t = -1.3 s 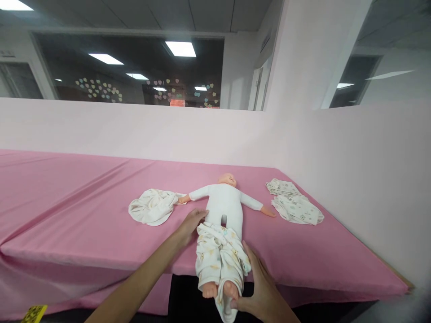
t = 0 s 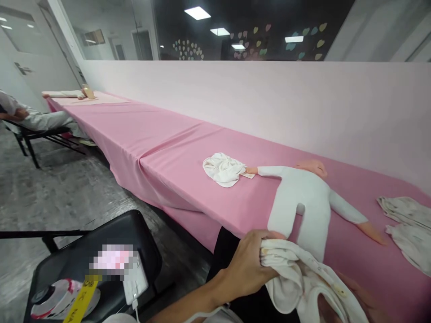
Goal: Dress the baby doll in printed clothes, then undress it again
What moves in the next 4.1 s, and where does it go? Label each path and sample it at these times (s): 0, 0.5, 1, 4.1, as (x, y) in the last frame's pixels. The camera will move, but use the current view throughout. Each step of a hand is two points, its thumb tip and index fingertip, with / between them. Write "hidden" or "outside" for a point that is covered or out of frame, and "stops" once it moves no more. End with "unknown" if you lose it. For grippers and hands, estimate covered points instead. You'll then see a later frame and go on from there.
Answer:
white baby pants with colorful print: (311, 285) outside outside hidden
left hand: (289, 271)/(278, 237) outside/(269, 296) (336, 233)/(331, 226) unknown

